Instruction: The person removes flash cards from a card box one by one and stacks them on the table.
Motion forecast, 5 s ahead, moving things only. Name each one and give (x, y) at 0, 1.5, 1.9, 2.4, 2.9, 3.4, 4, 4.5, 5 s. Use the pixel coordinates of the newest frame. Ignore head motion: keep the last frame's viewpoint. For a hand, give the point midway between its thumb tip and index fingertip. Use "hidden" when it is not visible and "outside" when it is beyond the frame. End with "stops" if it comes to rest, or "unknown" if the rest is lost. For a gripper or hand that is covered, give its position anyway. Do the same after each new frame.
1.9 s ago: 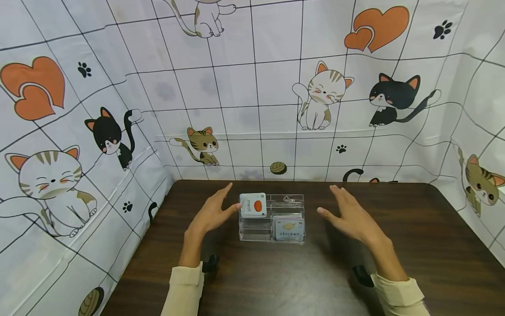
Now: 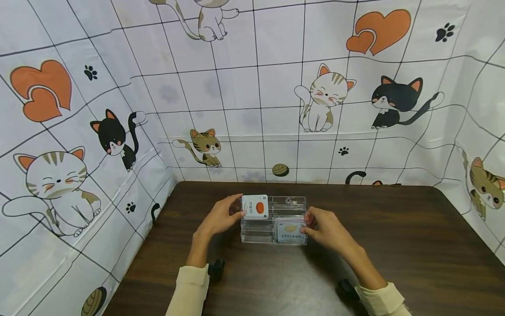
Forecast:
pale blue chicken flash card: (291, 232) (294, 224) (298, 221) (304, 218) (308, 219) (316, 218) (329, 220) (335, 223) (341, 226)
right hand: (305, 227) (308, 222) (312, 218) (317, 214) (321, 214) (329, 214) (342, 216) (348, 218) (353, 220)

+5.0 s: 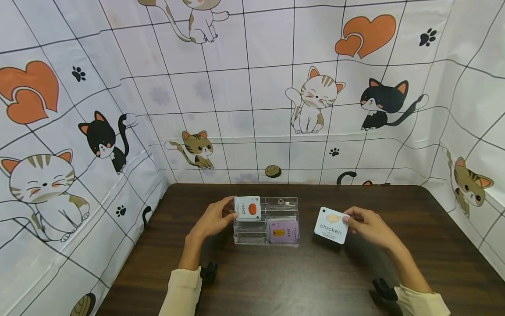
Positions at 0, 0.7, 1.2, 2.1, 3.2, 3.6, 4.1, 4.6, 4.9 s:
pale blue chicken flash card: (332, 226) (330, 229) (330, 233) (325, 244) stops
right hand: (343, 220) (342, 223) (342, 225) (344, 228) (336, 228) (329, 227) (321, 224) (313, 219) (306, 219)

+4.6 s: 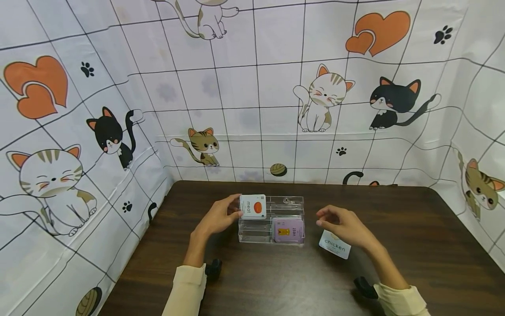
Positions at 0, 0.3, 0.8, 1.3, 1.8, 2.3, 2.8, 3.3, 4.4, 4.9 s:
purple vest flash card: (288, 231) (288, 231) (288, 231) (289, 231) (289, 230) (290, 229) (293, 225) (295, 222) (301, 223) (305, 224)
right hand: (319, 219) (312, 219) (303, 223) (303, 224) (305, 224) (306, 223) (307, 220) (310, 218) (316, 217) (320, 219)

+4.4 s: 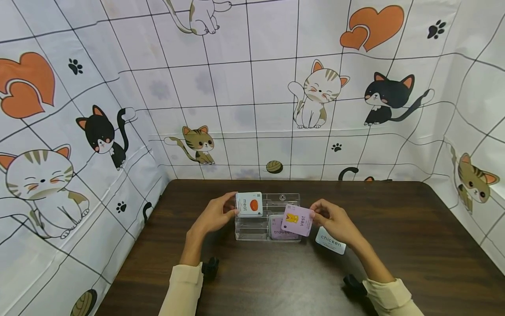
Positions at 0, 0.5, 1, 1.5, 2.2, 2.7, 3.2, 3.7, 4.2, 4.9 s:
purple vest flash card: (297, 220) (301, 221) (305, 222) (310, 222) (318, 222) (324, 224) (329, 226) (332, 227) (334, 229) (337, 231)
right hand: (312, 214) (316, 215) (320, 215) (325, 216) (333, 217) (338, 220) (344, 221) (348, 223) (350, 224) (353, 227)

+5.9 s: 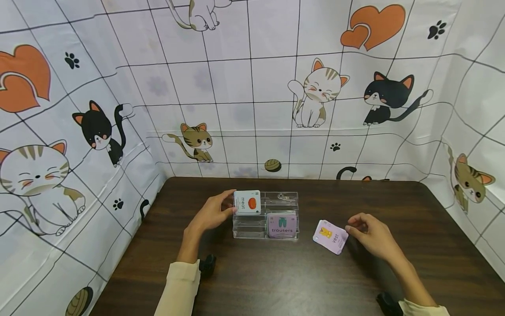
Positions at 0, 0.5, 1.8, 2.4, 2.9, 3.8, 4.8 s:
right hand: (349, 226) (347, 223) (335, 220) (329, 219) (325, 219) (318, 218) (310, 219)

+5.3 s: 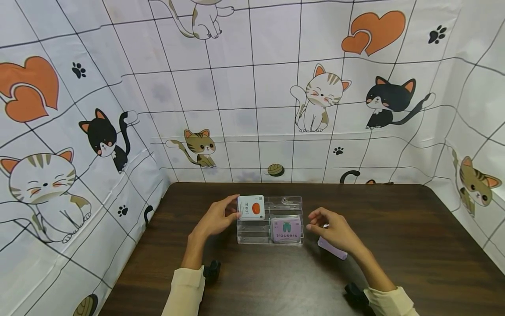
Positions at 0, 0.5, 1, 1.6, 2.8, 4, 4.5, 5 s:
purple trousers flash card: (286, 231) (286, 231) (286, 231) (287, 231) (289, 231) (291, 223) (295, 222) (299, 224)
right hand: (311, 223) (307, 224) (304, 224) (300, 224) (302, 224) (305, 219) (309, 218) (313, 218)

